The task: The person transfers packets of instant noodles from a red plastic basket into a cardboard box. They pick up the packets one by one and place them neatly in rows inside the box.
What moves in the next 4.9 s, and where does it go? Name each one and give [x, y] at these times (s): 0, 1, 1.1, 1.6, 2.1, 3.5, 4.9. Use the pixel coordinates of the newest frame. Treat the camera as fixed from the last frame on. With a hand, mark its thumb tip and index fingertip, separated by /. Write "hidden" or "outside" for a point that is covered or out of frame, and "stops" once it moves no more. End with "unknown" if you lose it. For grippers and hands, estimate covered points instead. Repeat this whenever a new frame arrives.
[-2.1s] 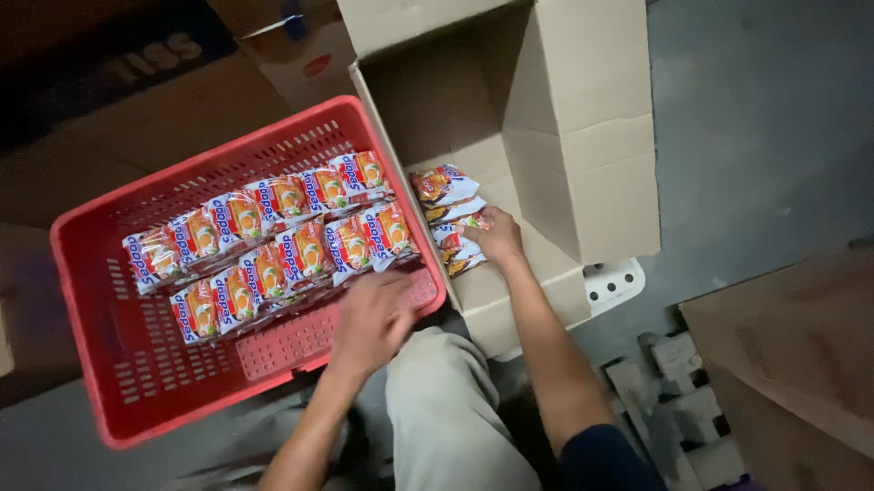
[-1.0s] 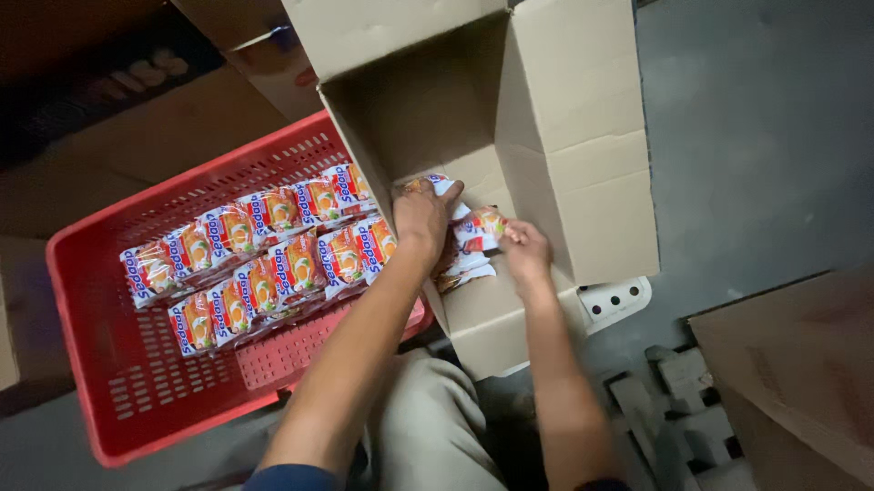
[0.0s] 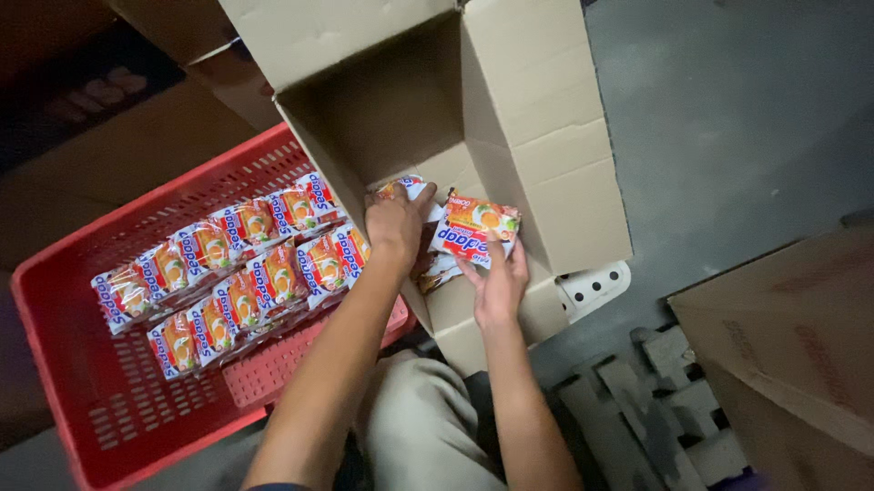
Sedaap noodle packet: [475, 229] [475, 241] [468, 246] [444, 237] [439, 237] [430, 246] [430, 246]
left hand: [404, 206]/[435, 187] [400, 205]/[435, 180] [402, 203]/[431, 179] [408, 211]/[441, 185] [407, 208]/[430, 172] [292, 300]/[290, 276] [228, 391]/[224, 361]
right hand: [490, 231]/[505, 225] [478, 238]/[522, 246] [479, 247]/[523, 244] [432, 248]/[446, 215] [431, 243]/[450, 202] [425, 184]/[428, 195] [412, 202]/[406, 178]

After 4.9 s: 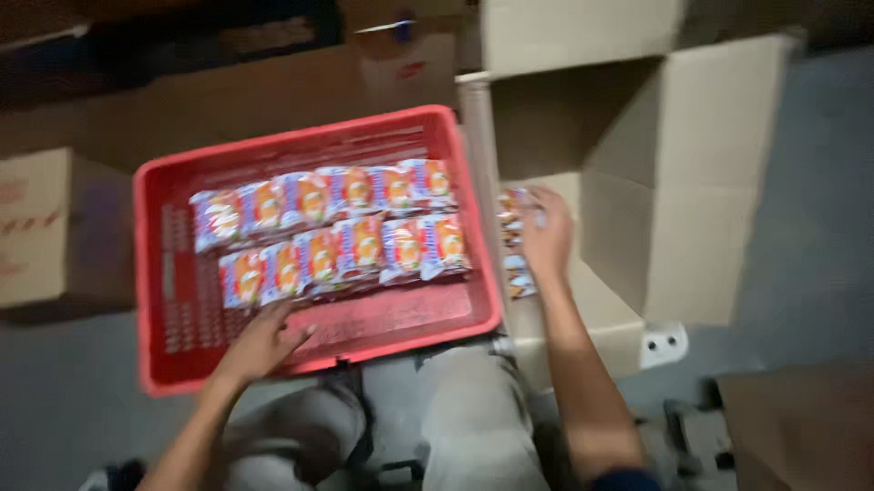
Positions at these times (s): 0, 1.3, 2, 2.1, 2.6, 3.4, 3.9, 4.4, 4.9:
Sedaap noodle packet: [359, 244] [373, 250] [553, 335] [581, 319] [529, 198] [517, 187] [519, 190] [521, 192] [511, 197]
left hand: [308, 332]/[308, 303] [373, 285]/[361, 233] [489, 360]/[500, 260] [498, 351]/[516, 250] [500, 331]/[525, 244] [507, 335]/[521, 250] [506, 335]/[519, 250] [504, 340]/[517, 251] [512, 338]/[524, 252]
right hand: [530, 212]/[531, 189] [428, 263]/[431, 260] [582, 334]/[588, 301] [614, 321]/[624, 293] [539, 194]/[555, 185] [522, 175]/[528, 176] [540, 187]/[540, 186] [527, 189]/[528, 180] [504, 183]/[497, 178]

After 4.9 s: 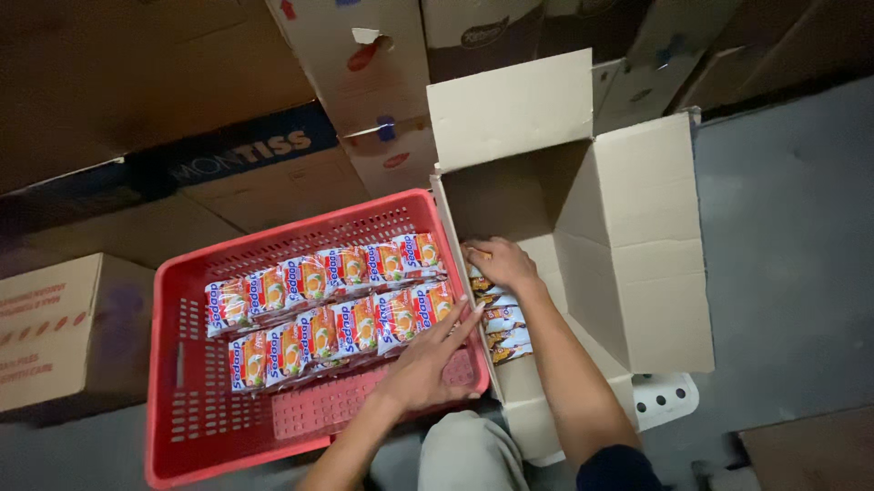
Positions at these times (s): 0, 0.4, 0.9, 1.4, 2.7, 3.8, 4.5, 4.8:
Sedaap noodle packet: [478, 259] [475, 259] [478, 262] [501, 255] stops
Sedaap noodle packet: [318, 336] [318, 336] [318, 336] [318, 336] [337, 329] [498, 238] stops
left hand: [480, 394]/[482, 309] [479, 398]/[477, 310] [457, 405]/[455, 319] [316, 376]/[314, 344] [326, 341]/[331, 312] [493, 347]/[487, 319] [500, 355]/[492, 322] [496, 364]/[490, 327]
right hand: [468, 248]/[465, 244] [461, 254]/[462, 247] [463, 254]/[462, 246] [539, 286]/[540, 278] [495, 299]/[497, 268] [522, 262]/[505, 236] [486, 256]/[481, 231] [486, 260]/[480, 235]

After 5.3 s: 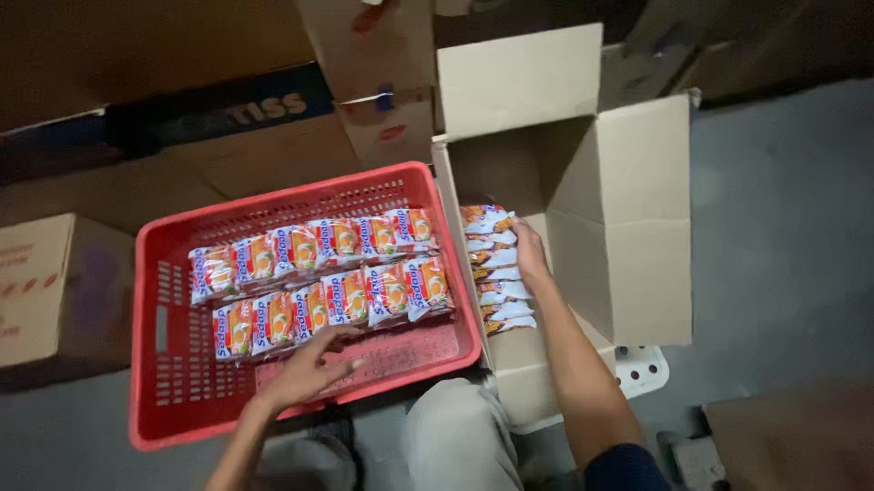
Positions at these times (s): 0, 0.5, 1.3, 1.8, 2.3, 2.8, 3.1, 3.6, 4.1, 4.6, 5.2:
Sedaap noodle packet: [347, 297] [347, 297] [348, 296] [357, 317] [417, 382] [563, 275] [501, 200] [488, 191] [482, 195] [479, 206] [490, 202]
left hand: [358, 361]/[360, 335] [296, 341]/[281, 334] [348, 301]/[334, 304] [343, 324]/[347, 307] [408, 369]/[422, 366] [470, 310]/[467, 295] [482, 319]/[472, 296] [483, 321]/[473, 294] [479, 316]/[475, 301] [471, 322]/[474, 303] [475, 315]/[480, 302]
right hand: [516, 219]/[502, 217] [430, 249]/[435, 229] [403, 270]/[406, 257] [407, 300]/[391, 279] [423, 421]/[407, 371] [571, 303]/[577, 258] [503, 225]/[502, 193] [480, 214]/[479, 190] [464, 210]/[472, 192] [462, 195]/[481, 213] [505, 181]/[513, 193]

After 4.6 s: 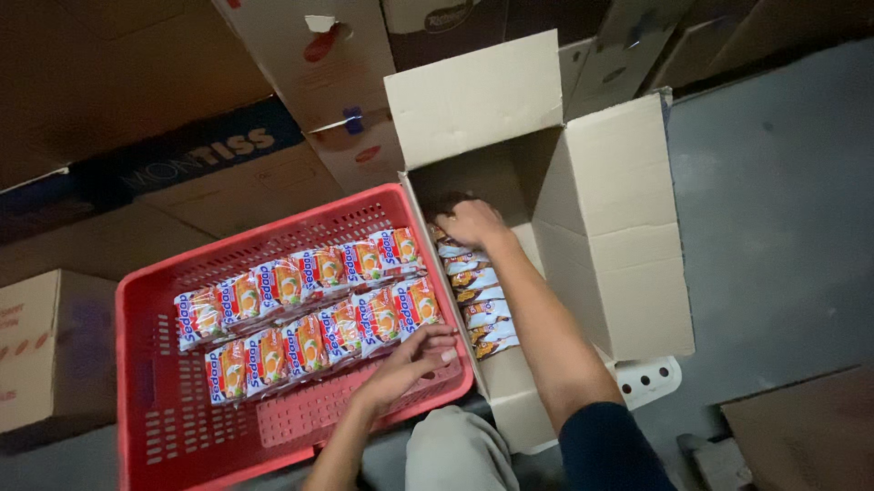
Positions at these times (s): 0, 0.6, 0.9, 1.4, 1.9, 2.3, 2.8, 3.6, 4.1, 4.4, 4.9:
Sedaap noodle packet: [378, 316] [378, 316] [378, 316] [378, 316] [378, 316] [378, 316] [372, 310] [433, 426] [532, 251] [485, 192] [468, 197]
left hand: [450, 356]/[454, 333] [450, 351]/[457, 334] [449, 355]/[455, 337] [402, 368]/[411, 352] [351, 348]/[342, 347] [384, 315]/[358, 316] [380, 324]/[365, 321] [415, 401]/[437, 400] [446, 315]/[454, 311] [459, 324]/[458, 314] [457, 330]/[459, 325]
right hand: [434, 218]/[456, 235] [478, 198]/[487, 210] [453, 215]/[468, 226] [505, 184]/[510, 204] [436, 301]/[432, 291] [415, 303]/[414, 300] [416, 302]/[415, 304] [436, 471]/[417, 393] [519, 262]/[544, 235] [452, 203]/[477, 181] [439, 206]/[461, 202]

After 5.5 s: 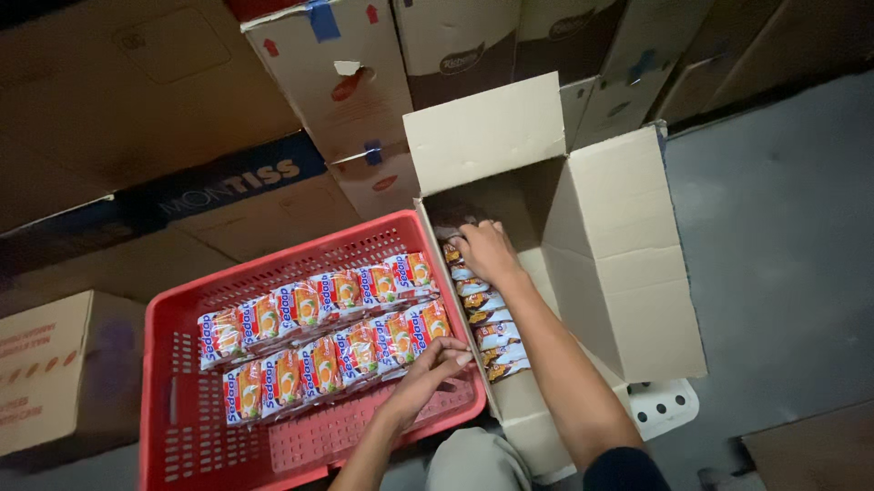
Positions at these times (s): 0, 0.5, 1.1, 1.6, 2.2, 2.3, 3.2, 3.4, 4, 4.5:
Sedaap noodle packet: [464, 233] [465, 237] [463, 239] [456, 242] [458, 244] [459, 244] [493, 228] stops
open cardboard box: [530, 282] [530, 282] [530, 282] [530, 282] [530, 282] [530, 282] [545, 284] [541, 285] [556, 288] [556, 289]
left hand: [465, 356]/[466, 351] [461, 357]/[466, 349] [462, 355]/[467, 349] [472, 352]/[442, 308] [488, 339]/[445, 285] [487, 339]/[446, 289] [482, 333]/[467, 275] [479, 331]/[474, 276] [495, 321]/[469, 269] [500, 324]/[465, 279]
right hand: [454, 239]/[465, 242] [462, 243]/[466, 244] [444, 233]/[465, 244] [439, 233]/[460, 246] [441, 234]/[464, 249] [446, 236]/[468, 256] [601, 302]/[635, 263] [606, 304]/[626, 270] [610, 320]/[637, 288] [478, 233]/[496, 215]

